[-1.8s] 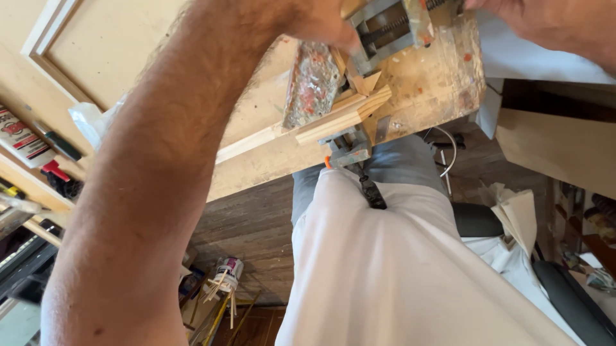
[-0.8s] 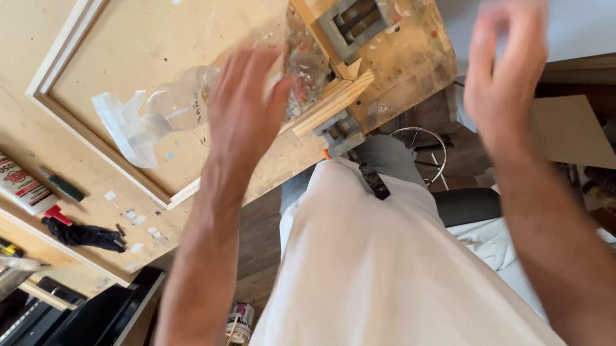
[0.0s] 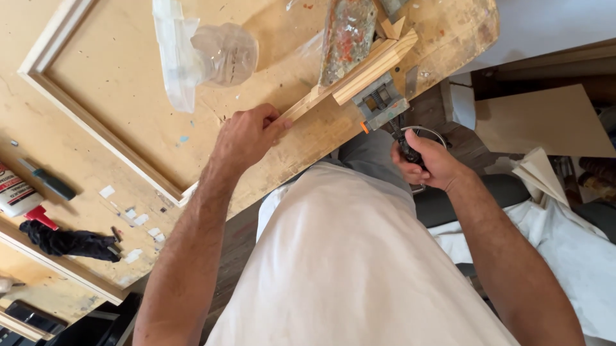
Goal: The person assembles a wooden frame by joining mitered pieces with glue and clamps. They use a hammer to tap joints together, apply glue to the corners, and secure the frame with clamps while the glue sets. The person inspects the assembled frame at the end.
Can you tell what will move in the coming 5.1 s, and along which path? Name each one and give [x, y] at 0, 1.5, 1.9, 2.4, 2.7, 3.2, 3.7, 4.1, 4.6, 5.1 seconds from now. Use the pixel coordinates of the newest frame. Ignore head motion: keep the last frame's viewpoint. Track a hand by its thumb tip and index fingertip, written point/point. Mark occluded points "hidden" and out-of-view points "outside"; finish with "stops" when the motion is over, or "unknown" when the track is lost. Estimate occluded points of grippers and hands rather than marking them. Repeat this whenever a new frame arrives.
gray metal corner clamp with black handles: [375, 62] [374, 66] [369, 67] [369, 67] [369, 67] [369, 67] [369, 67] [369, 67] [368, 77] [360, 77]
left hand: [290, 122]/[279, 124] [287, 122]/[281, 126] [287, 123]/[280, 130] [288, 126]/[276, 136] [291, 127]/[280, 135] [286, 126]/[277, 131] [288, 125]/[281, 124] [287, 124]/[279, 126] [291, 124]/[282, 129] [291, 127]/[284, 134]
right hand: [409, 131]/[396, 160] [386, 145]/[403, 151] [407, 134]/[415, 123] [390, 52]/[433, 28] [388, 49]/[420, 41] [413, 53]/[448, 45] [449, 129]/[458, 123] [405, 111]/[431, 80] [392, 158]/[398, 159] [388, 149]/[400, 143]

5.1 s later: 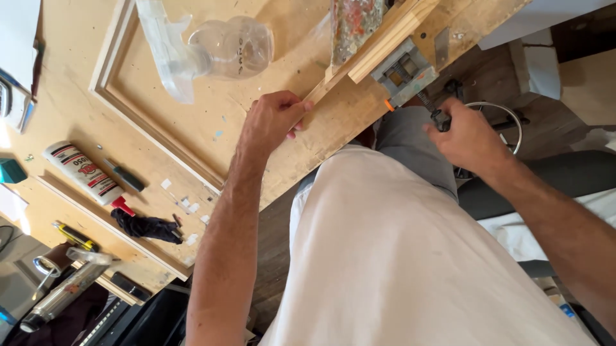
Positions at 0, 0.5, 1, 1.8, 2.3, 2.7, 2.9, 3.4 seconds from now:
light wooden picture frame: [313, 96] [315, 94] [316, 92] [318, 92] [317, 91] [297, 91] [253, 135] [253, 135]
gray metal corner clamp with black handles: [390, 46] [392, 40] [386, 51] [392, 31] [388, 34] [382, 32] [389, 34] [411, 42]
left hand: [310, 107]/[306, 116] [309, 102]/[302, 121] [309, 102]/[302, 121] [314, 105]/[309, 114] [311, 104]/[307, 109] [294, 100]/[283, 95] [287, 120]/[273, 105] [217, 214]/[211, 211]
right hand: [428, 123]/[443, 115] [366, 109]/[430, 9] [365, 79]/[397, 30] [430, 120]/[443, 110] [418, 120]/[435, 120] [400, 136]/[408, 130] [403, 134]/[414, 124] [438, 103]/[446, 98]

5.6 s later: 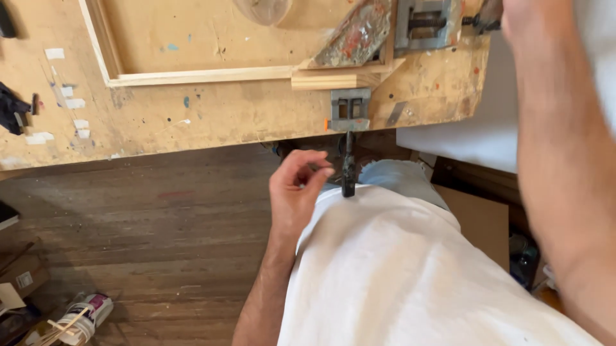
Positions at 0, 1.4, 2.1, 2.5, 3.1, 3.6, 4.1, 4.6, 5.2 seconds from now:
wooden-handled hammer: hidden [497, 85] [474, 92] [450, 89] [423, 98] [423, 96] [455, 93] [495, 147] [486, 142]
left hand: [331, 165]/[324, 152] [422, 147]/[426, 147] [376, 66]/[380, 69] [373, 67]/[379, 71] [375, 65]/[376, 65] [376, 66]/[376, 67] [371, 66]/[363, 48] [407, 65]/[407, 12] [414, 60]/[411, 11]

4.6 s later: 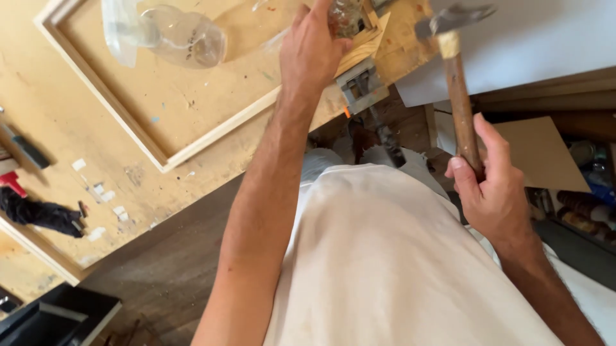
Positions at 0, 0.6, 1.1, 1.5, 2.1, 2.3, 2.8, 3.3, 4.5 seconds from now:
gray metal corner clamp with black handles: [358, 58] [358, 58] [358, 58] [358, 58] [358, 58] [358, 58] [358, 58] [358, 58] [365, 41]
wooden-handled hammer: [456, 85] [444, 80] [410, 70] [434, 52] [417, 61] [447, 48] [433, 66] [135, 182] [104, 218]
left hand: [355, 45]/outside [361, 36]/outside [360, 34]/[340, 2] [362, 36]/outside [363, 36]/outside [358, 35]/[344, 3] [374, 43]/outside [158, 189]/[133, 177] [388, 160]/[373, 141]
right hand: [460, 162]/[481, 119] [450, 150]/[460, 113] [426, 129]/[427, 93] [440, 131]/[451, 96] [433, 120]/[435, 85] [444, 124]/[458, 93] [429, 153]/[444, 114] [345, 195]/[338, 181] outside

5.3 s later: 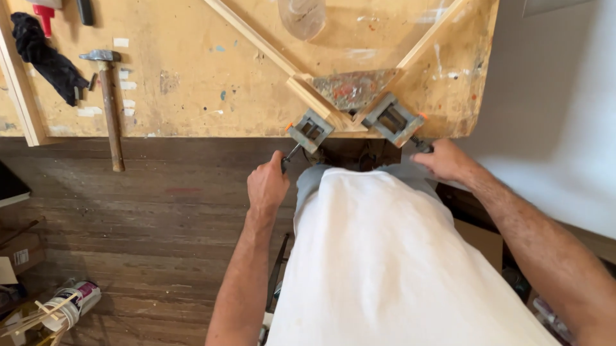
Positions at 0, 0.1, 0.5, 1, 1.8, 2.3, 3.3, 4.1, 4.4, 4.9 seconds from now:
light wooden picture frame: [252, 37] [251, 38] [237, 47] [244, 40] [244, 40] [244, 40] [244, 40] [250, 45] [232, 54] [224, 39]
gray metal corner clamp with black handles: [352, 110] [351, 110] [353, 115] [345, 100] [343, 103] [338, 104] [339, 96] stops
paint-splattered triangular block: [354, 88] [353, 88] [352, 91] [342, 77] [342, 77] [342, 77] [437, 30] [447, 60] stops
short mitered wood spacer strip: [316, 102] [313, 102] [309, 108] [294, 93] stops
left hand: [283, 173]/[281, 164] [282, 173]/[282, 163] [295, 185]/[298, 172] [259, 154]/[283, 168] [267, 169]/[273, 164] [325, 130]/[292, 102] [311, 111]/[280, 95] [310, 96]/[301, 79] [314, 122]/[302, 98] [255, 104]/[191, 77]
right hand: [413, 163]/[426, 170] [411, 159]/[427, 167] [417, 150]/[433, 149] [434, 143]/[436, 144] [395, 134]/[419, 116] [359, 116]/[380, 83] [414, 55]/[463, 8] [428, 88]/[438, 73] [399, 75]/[402, 78] [419, 84]/[420, 64]

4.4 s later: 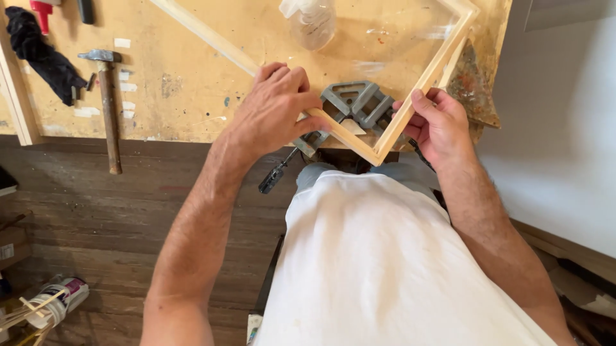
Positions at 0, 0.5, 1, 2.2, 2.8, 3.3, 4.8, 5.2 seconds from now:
light wooden picture frame: [248, 65] [246, 54] [164, 256] [150, 201] [160, 222] [231, 314] [197, 293] [193, 282]
left hand: [329, 137]/[317, 111] [280, 126]/[222, 102] [298, 216]/[289, 179] [333, 179]/[318, 165] [323, 192]/[298, 158] [304, 244]/[286, 224] [336, 200]/[333, 179] [340, 196]/[323, 179]
right hand: [414, 92]/[416, 95] [440, 108]/[443, 88] [477, 171]/[496, 153] [435, 164]/[455, 150] [448, 174]/[472, 158] [470, 221]/[491, 207] [473, 176]/[490, 163] [463, 165]/[477, 154]

